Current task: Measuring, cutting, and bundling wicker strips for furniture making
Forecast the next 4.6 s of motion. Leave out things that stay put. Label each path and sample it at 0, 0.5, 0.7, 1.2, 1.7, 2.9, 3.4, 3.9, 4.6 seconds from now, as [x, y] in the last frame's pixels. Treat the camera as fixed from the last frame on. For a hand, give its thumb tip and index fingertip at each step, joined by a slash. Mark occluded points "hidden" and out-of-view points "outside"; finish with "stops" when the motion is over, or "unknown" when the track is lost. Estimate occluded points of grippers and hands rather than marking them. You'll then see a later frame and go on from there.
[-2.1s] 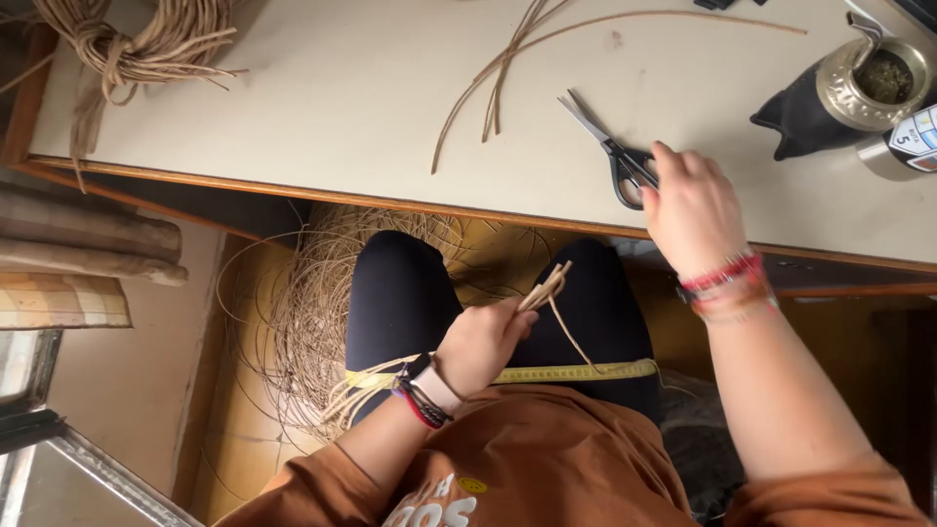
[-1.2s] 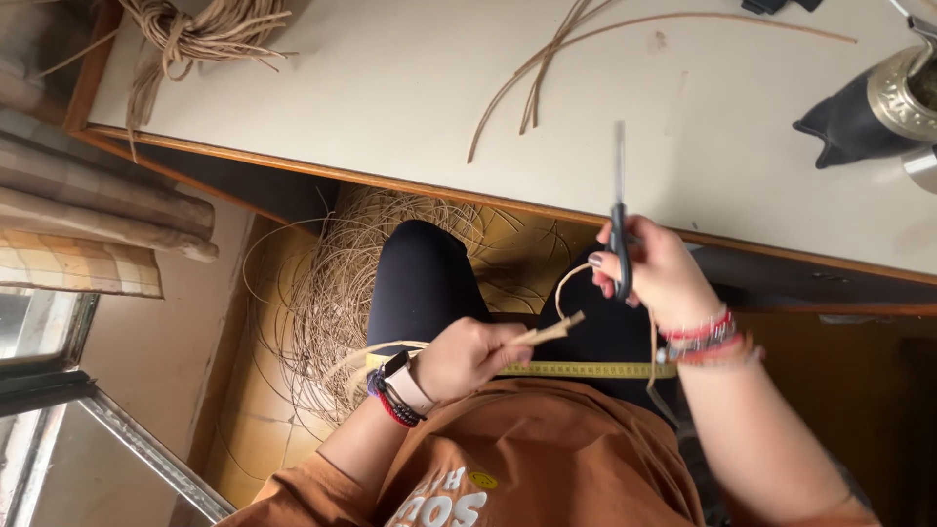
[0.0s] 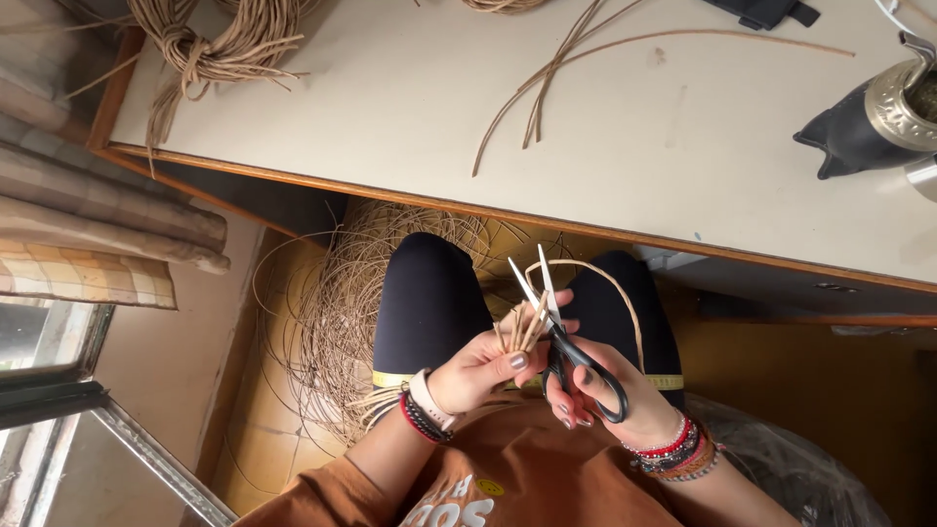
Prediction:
black-handled scissors: [565, 344] [571, 347] [571, 342] [639, 256] [640, 194] stops
bundle of wicker strips: [521, 334] [499, 315] [504, 298] [499, 277] [521, 285] [605, 350] [596, 359] [557, 353] [578, 236]
long single wicker strand: [612, 281] [617, 292] [616, 274] [598, 310] [558, 321] [684, 297] hidden hidden hidden
left hand: [521, 363]/[517, 388] [510, 344]/[510, 379] [514, 322]/[512, 357] [504, 292]/[508, 316] [529, 303]/[533, 333] [612, 365]/[605, 395] [604, 373]/[585, 408] [574, 380]/[564, 360] [413, 302]/[410, 298]
right hand: [579, 371]/[548, 376] [591, 387]/[554, 382] [580, 375]/[561, 381] [670, 300]/[657, 268] [568, 332]/[558, 357] [630, 328]/[607, 294] [599, 327]/[577, 315] [585, 384]/[562, 325] [758, 269]/[748, 299]

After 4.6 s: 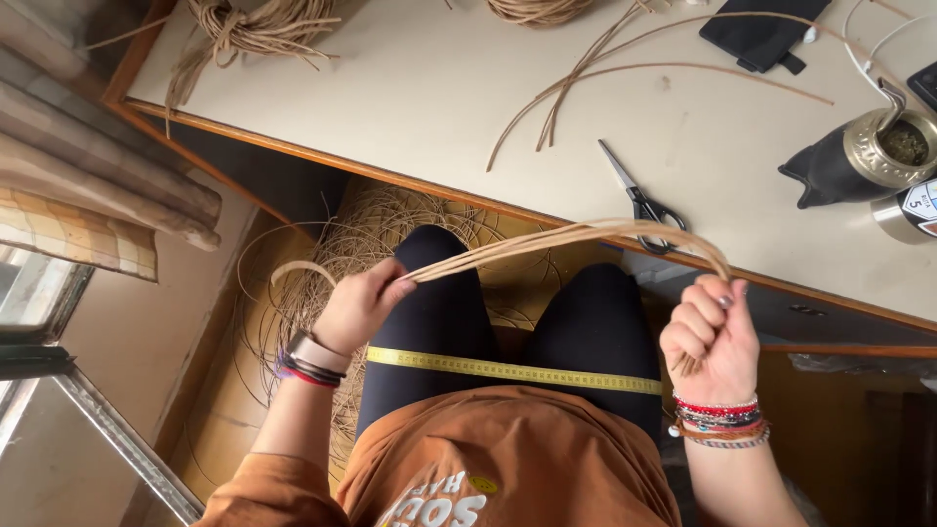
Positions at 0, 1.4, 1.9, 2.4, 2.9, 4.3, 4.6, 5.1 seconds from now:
bundle of wicker strips: [578, 234] [567, 287] [679, 273] [535, 347] [627, 259] [670, 261] [578, 274] [565, 329]
left hand: [413, 285]/[408, 282] [536, 401]/[522, 388] [396, 294]/[390, 296] [485, 332]/[489, 312] [532, 412]/[488, 385] [429, 309]/[410, 300] [535, 442]/[514, 413] [427, 274]/[410, 286]
right hand: [739, 276]/[728, 303] [530, 360]/[538, 334] [808, 308]/[768, 329] [585, 373]/[560, 396] [611, 316]/[605, 300] [761, 306]/[736, 304] [523, 350]/[541, 342] [606, 321]/[527, 298]

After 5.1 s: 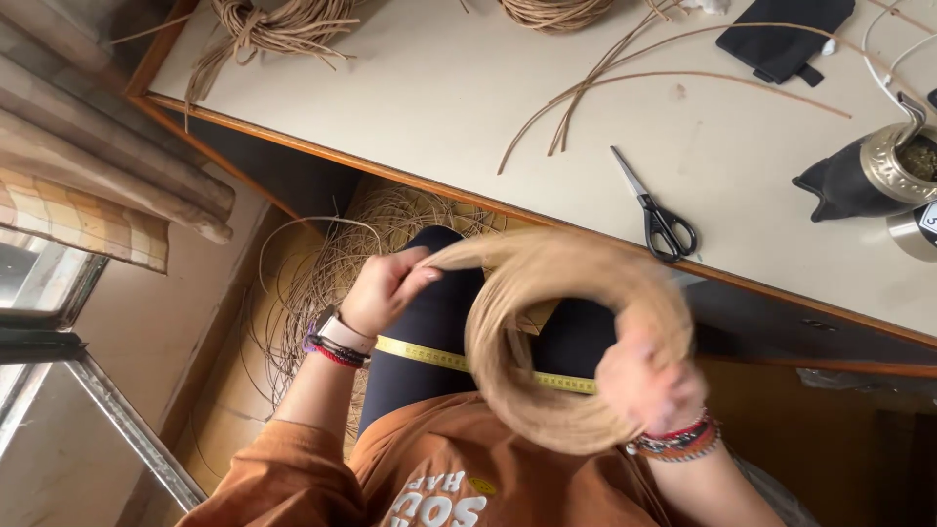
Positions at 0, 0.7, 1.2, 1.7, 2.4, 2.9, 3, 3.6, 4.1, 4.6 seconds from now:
bundle of wicker strips: [574, 334] [522, 351] [641, 254] [514, 339] [578, 251] [553, 300] [551, 318] [545, 326] [547, 327] [547, 335]
left hand: [438, 274]/[420, 286] [486, 341]/[479, 318] [498, 357]/[485, 355] [468, 320]/[460, 303] [519, 381]/[507, 381] [513, 316]/[445, 195] [511, 325]/[514, 219] [547, 309]/[538, 303] [468, 291]/[472, 274] [532, 249]/[540, 274]
right hand: [616, 328]/[536, 301] [525, 416]/[533, 389] [640, 328]/[634, 312] [535, 399]/[528, 394] [543, 313]/[555, 319] [581, 379]/[563, 325] [568, 392]/[576, 398] [545, 365]/[544, 314] [582, 360]/[571, 334] [583, 351]/[596, 357]

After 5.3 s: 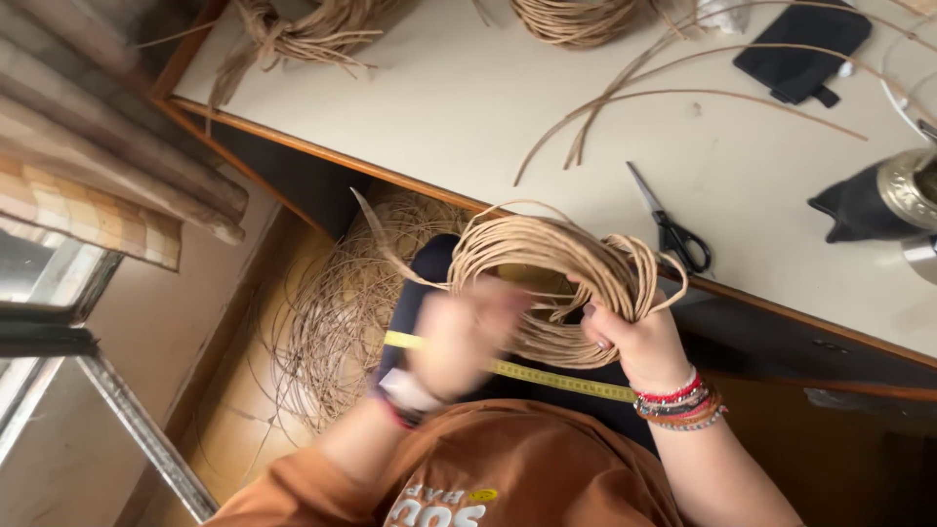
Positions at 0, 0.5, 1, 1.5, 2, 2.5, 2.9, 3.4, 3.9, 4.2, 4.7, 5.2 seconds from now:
bundle of wicker strips: [553, 285] [572, 278] [550, 362] [528, 377] [542, 291] [560, 281] [526, 329] [539, 335] [552, 295] [565, 289] [547, 299] [531, 284]
left hand: [514, 306]/[522, 301] [525, 334]/[518, 332] [558, 279]/[520, 245] [584, 306]/[565, 333] [558, 339]/[563, 290] [577, 350]/[559, 338] [571, 282]/[560, 274] [566, 277]/[575, 284] [590, 326]/[585, 315] [566, 327]/[579, 335] [461, 318]/[517, 311] [473, 277]/[484, 288]
right hand: [578, 302]/[582, 299] [605, 314]/[617, 241] [608, 368]/[568, 324] [578, 393]/[544, 324] [590, 314]/[592, 301] [593, 316]/[606, 260] [549, 358]/[551, 306] [573, 352]/[575, 303] [599, 309]/[608, 295] [609, 309]/[624, 276] [577, 303]/[592, 276] [544, 298]/[569, 273]

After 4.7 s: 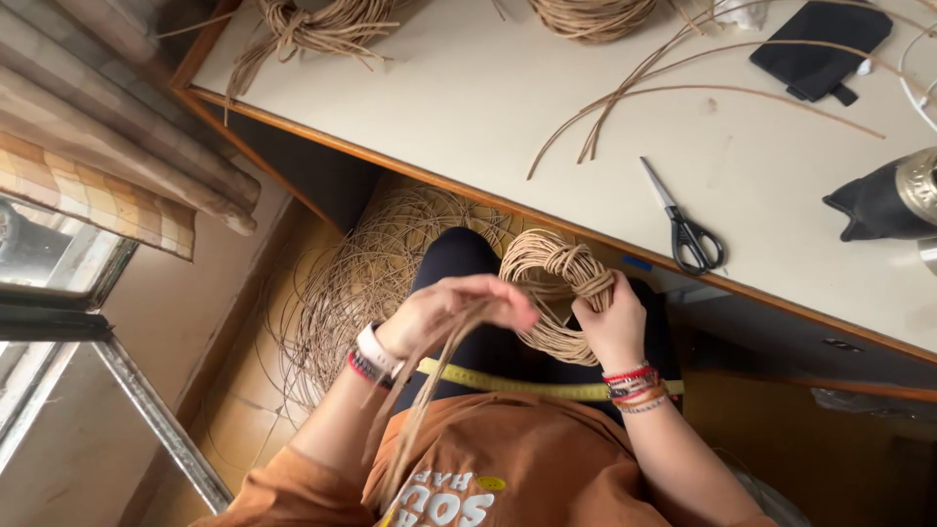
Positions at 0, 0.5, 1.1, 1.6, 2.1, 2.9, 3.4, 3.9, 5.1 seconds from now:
bundle of wicker strips: [556, 293] [540, 278] [534, 270] [550, 334] [557, 316] [558, 309] [554, 312] [555, 309] [553, 323]
left hand: [472, 309]/[528, 304] [484, 270]/[494, 281] [487, 286]/[497, 315] [553, 314]/[557, 307] [558, 361]/[556, 382] [555, 341]/[566, 365] [552, 323]/[559, 353] [545, 327]/[542, 356] [517, 327]/[508, 330]
right hand: [585, 298]/[600, 272] [552, 293]/[578, 268] [535, 292]/[565, 273] [551, 353]/[569, 320] [609, 269]/[590, 252] [604, 267]/[619, 263] [561, 286]/[593, 260] [565, 284]/[631, 247] [598, 282]/[587, 270]

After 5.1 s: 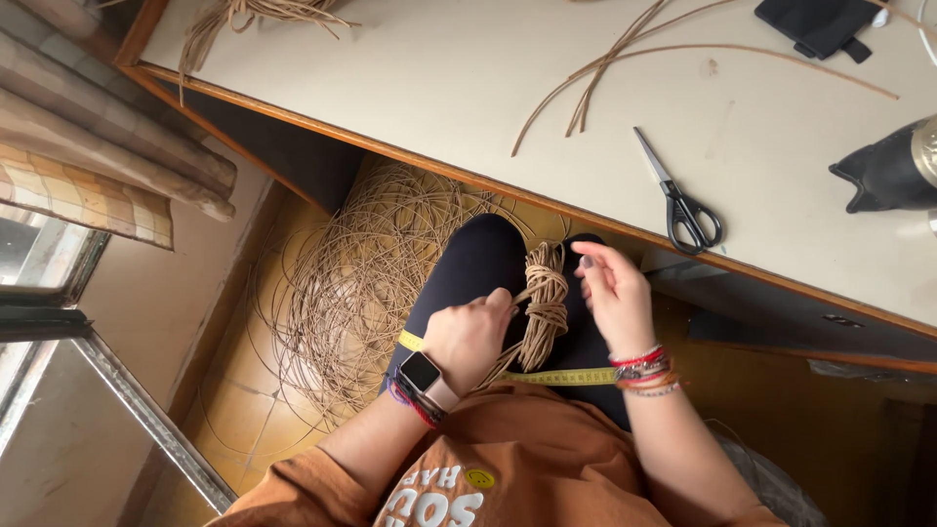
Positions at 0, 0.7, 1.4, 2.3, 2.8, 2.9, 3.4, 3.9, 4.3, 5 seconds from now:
left hand: [506, 311]/[497, 314] [520, 328]/[514, 334] [514, 338]/[513, 341] [533, 326]/[536, 335] [545, 315]/[557, 272] [540, 309]/[547, 276] [549, 316]/[548, 300] [548, 321]/[550, 301] [556, 320]/[556, 299] [551, 308]/[560, 298]
right hand: [589, 261]/[578, 248] [557, 309]/[569, 307] [565, 312]/[574, 316] [575, 317]/[578, 312] [577, 318]/[579, 314] [589, 311]/[582, 300] [576, 304]/[562, 283] [633, 312]/[626, 303] [602, 321]/[593, 313] [591, 322]/[587, 307]

